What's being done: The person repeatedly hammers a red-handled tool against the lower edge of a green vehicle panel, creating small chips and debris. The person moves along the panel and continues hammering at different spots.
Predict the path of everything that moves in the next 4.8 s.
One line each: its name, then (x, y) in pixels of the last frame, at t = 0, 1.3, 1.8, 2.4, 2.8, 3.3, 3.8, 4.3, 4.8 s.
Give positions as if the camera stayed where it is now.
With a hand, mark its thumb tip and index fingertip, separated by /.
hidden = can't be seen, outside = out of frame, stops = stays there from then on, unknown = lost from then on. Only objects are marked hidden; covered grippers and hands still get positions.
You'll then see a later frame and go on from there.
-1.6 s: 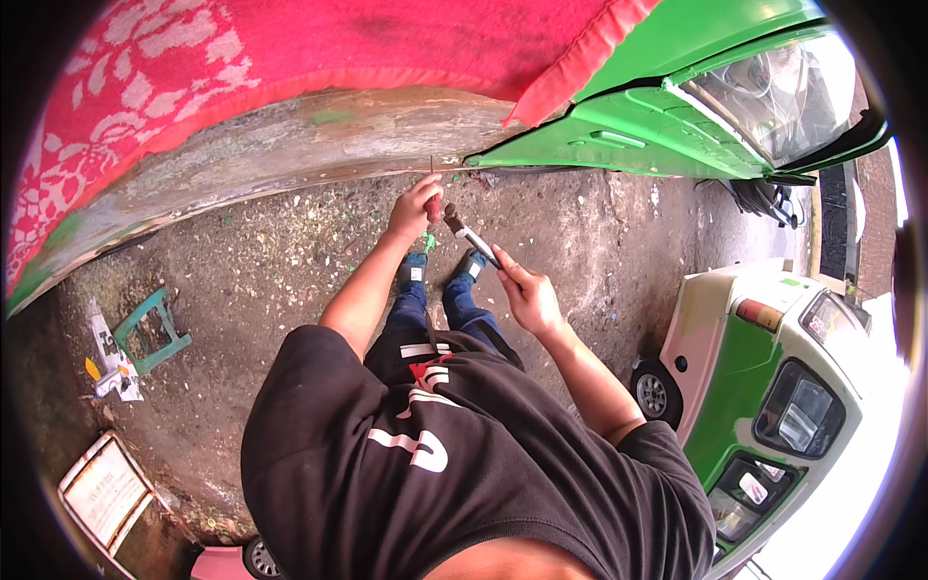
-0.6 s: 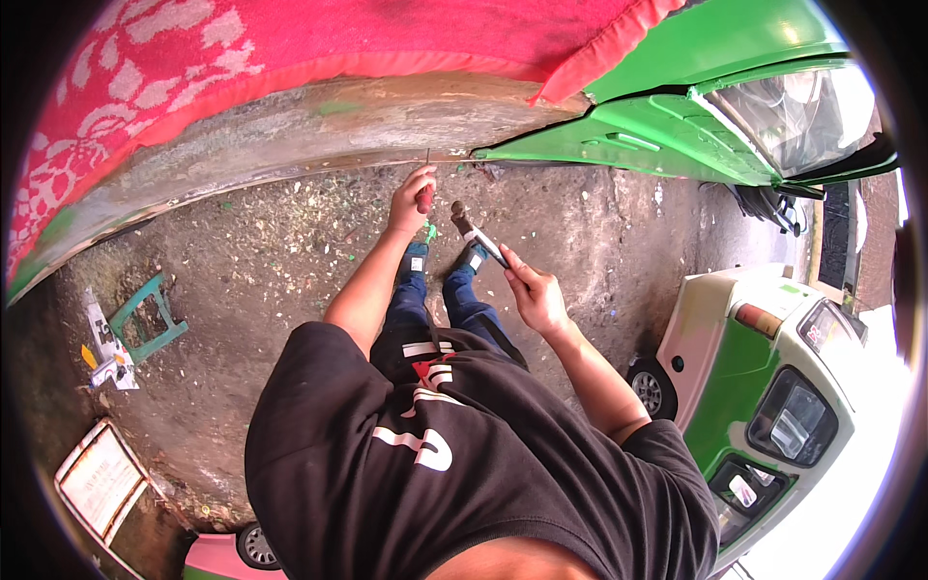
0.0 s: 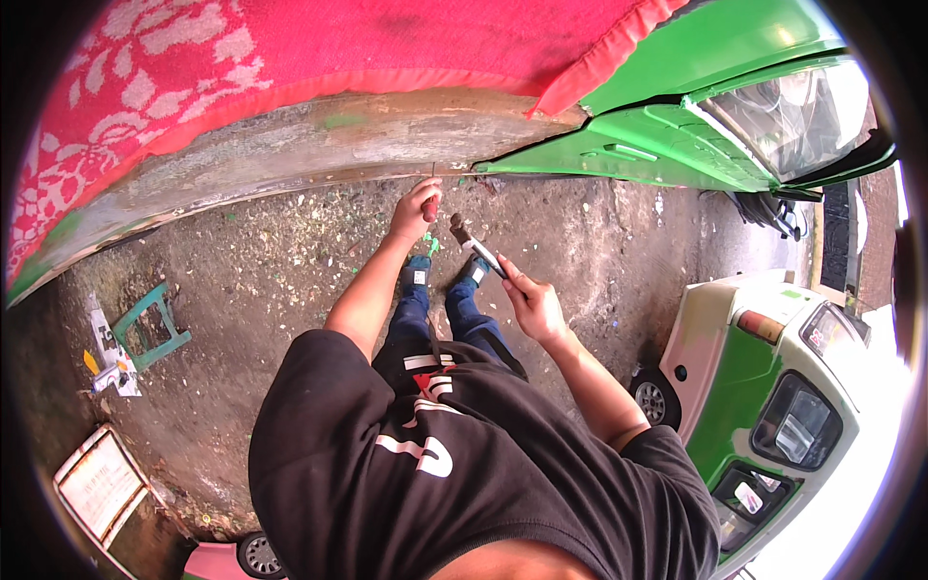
red-handled chisel tool: (431, 204) (430, 205) (439, 205) (414, 258) (416, 282) (407, 287) (423, 297) (472, 238) (467, 208)
metal hammer: (477, 246) (472, 243) (487, 253) (515, 298) (546, 308) (550, 310) (537, 311) (517, 291) (511, 266)
left hand: (434, 203)/(437, 197) (433, 201)/(436, 197) (442, 204)/(446, 199) (415, 255)/(420, 253) (417, 279)/(425, 278) (413, 285)/(418, 284) (427, 293)/(430, 295) (471, 239)/(479, 233) (464, 206)/(472, 203)
right hand: (506, 284)/(503, 258) (493, 282)/(492, 254) (504, 293)/(506, 266) (529, 335)/(532, 320) (549, 346)/(552, 329) (554, 345)/(555, 329) (540, 342)/(538, 333) (517, 318)/(517, 314) (512, 292)/(514, 287)

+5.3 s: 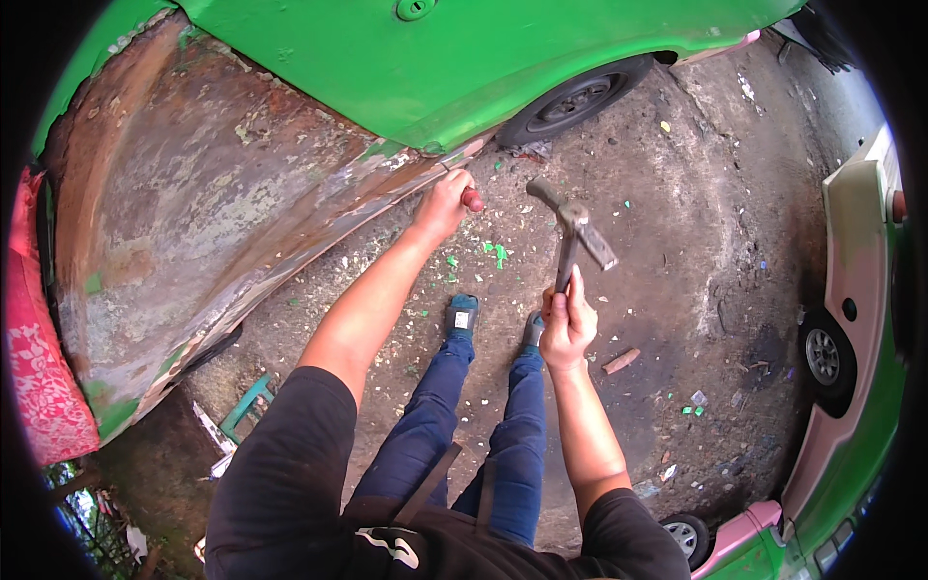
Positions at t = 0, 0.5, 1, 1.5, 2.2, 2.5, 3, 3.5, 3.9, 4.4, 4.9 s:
red-handled chisel tool: (470, 197) (440, 235) (460, 210) (431, 228) (473, 205) (477, 200) (474, 192) (474, 205) (473, 190) (445, 198) (472, 195)
metal hammer: (570, 242) (523, 249) (517, 249) (509, 245) (529, 260) (526, 258) (524, 249) (499, 233) (510, 254) (519, 254) (505, 262)
left hand: (466, 195)/(469, 187) (442, 230)/(441, 221) (456, 210)/(459, 199) (430, 230)/(433, 223) (471, 203)/(476, 197) (476, 196)/(480, 188) (473, 187)/(480, 179) (470, 194)/(482, 184) (470, 185)/(481, 171) (448, 192)/(454, 182) (471, 188)/(483, 175)
right hand: (554, 295)/(565, 266) (524, 301)/(534, 271) (526, 303)/(533, 271) (508, 296)/(517, 266) (530, 313)/(541, 285) (529, 308)/(540, 279) (528, 302)/(538, 273) (515, 283)/(517, 253) (519, 295)/(523, 268) (521, 297)/(528, 271) (515, 310)/(522, 283)

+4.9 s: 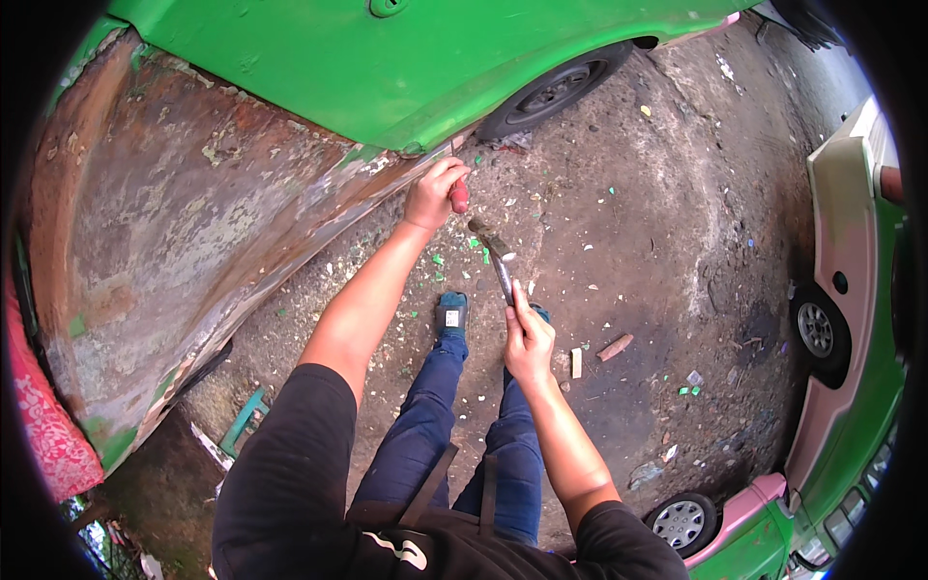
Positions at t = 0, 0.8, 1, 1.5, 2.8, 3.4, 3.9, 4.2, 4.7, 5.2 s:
red-handled chisel tool: (458, 193) (471, 191) (475, 185) (497, 165) (493, 175) (458, 220) (446, 219) (451, 210) (430, 201) (445, 216)
metal hammer: (497, 261) (530, 243) (526, 250) (572, 224) (537, 221) (551, 255) (535, 256) (521, 257) (486, 262) (515, 261)
left hand: (456, 186)/(468, 172) (467, 185)/(481, 170) (468, 181)/(484, 168) (483, 165)/(492, 161) (483, 170)/(491, 162) (449, 213)/(461, 197) (437, 215)/(448, 198) (441, 207)/(451, 193) (425, 208)/(430, 193) (437, 214)/(446, 200)
right hand: (510, 310)/(516, 281) (531, 297)/(542, 264) (533, 304)/(542, 272) (567, 283)/(580, 253) (546, 271)/(556, 239) (549, 305)/(560, 279) (535, 307)/(545, 278) (524, 309)/(534, 279) (489, 308)/(499, 280) (515, 310)/(527, 282)

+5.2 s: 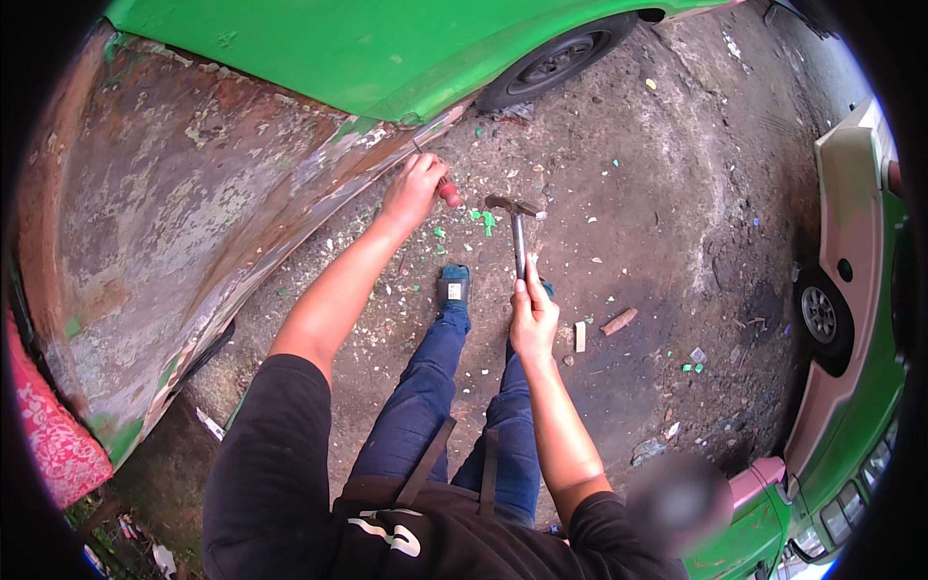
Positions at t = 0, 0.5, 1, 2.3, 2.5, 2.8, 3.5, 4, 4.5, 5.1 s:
red-handled chisel tool: (445, 188) (457, 167) (454, 187) (459, 193) (446, 190) (445, 197) (454, 196) (448, 197) (445, 194) (444, 187)
metal hammer: (518, 233) (521, 218) (539, 224) (521, 234) (491, 229) (535, 242) (516, 250) (517, 257) (476, 240) (479, 255)
right hand: (518, 284)/(530, 255) (510, 272)/(524, 242) (531, 279)/(545, 252) (502, 274)/(519, 253) (482, 272)/(497, 251) (519, 285)/(533, 263) (510, 298)/(521, 274) (508, 303)/(502, 294) (483, 270)/(486, 264) (485, 282)/(491, 271)

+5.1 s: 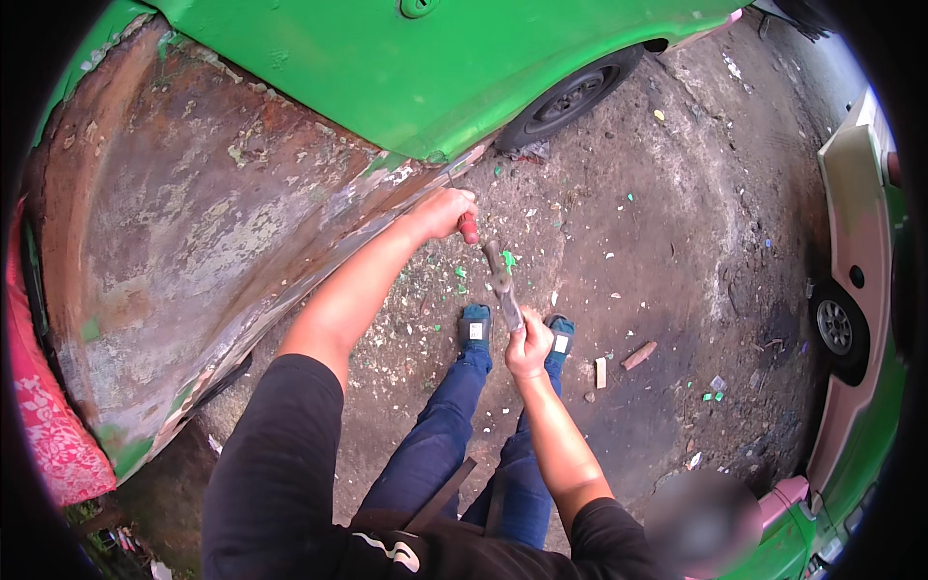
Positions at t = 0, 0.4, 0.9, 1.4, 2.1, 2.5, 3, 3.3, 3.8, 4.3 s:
red-handled chisel tool: (467, 223) (471, 222) (470, 219) (462, 220) (473, 220) (506, 201) (505, 200) (478, 229) (502, 214) (485, 220)
metal hammer: (503, 289) (513, 275) (519, 280) (477, 278) (508, 276) (556, 256) (554, 245) (569, 254) (571, 265) (565, 271)
left hand: (461, 224)/(462, 220) (464, 222)/(467, 220) (464, 220)/(467, 217) (458, 224)/(461, 220) (468, 221)/(470, 218) (486, 202)/(492, 204) (486, 202)/(489, 204) (462, 224)/(468, 226) (483, 210)/(490, 210) (482, 219)/(481, 212)
right hand: (509, 315)/(515, 304) (516, 312)/(516, 305) (518, 319)/(519, 313) (489, 302)/(493, 296) (511, 308)/(513, 302) (536, 291)/(525, 295) (541, 278)/(530, 281) (557, 290)/(543, 296) (564, 301)/(550, 307) (560, 310)/(547, 316)

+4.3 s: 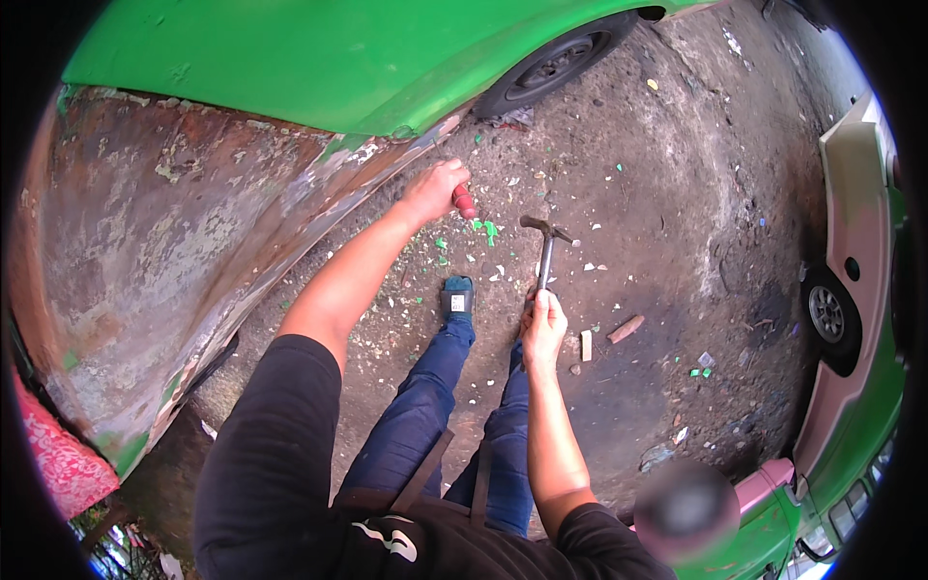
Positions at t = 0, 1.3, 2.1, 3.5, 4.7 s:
red-handled chisel tool: (461, 197) (455, 181) (443, 199) (461, 167) (493, 180)
metal hammer: (547, 251) (495, 264) (506, 255) (485, 235) (526, 251)
left hand: (458, 196)/(457, 188) (454, 181)/(452, 172) (446, 191)/(447, 184) (454, 172)/(452, 165) (472, 174)/(477, 174)
right hand: (540, 292)/(527, 298) (498, 303)/(500, 292) (507, 297)/(507, 288) (492, 277)/(498, 269) (527, 297)/(521, 296)

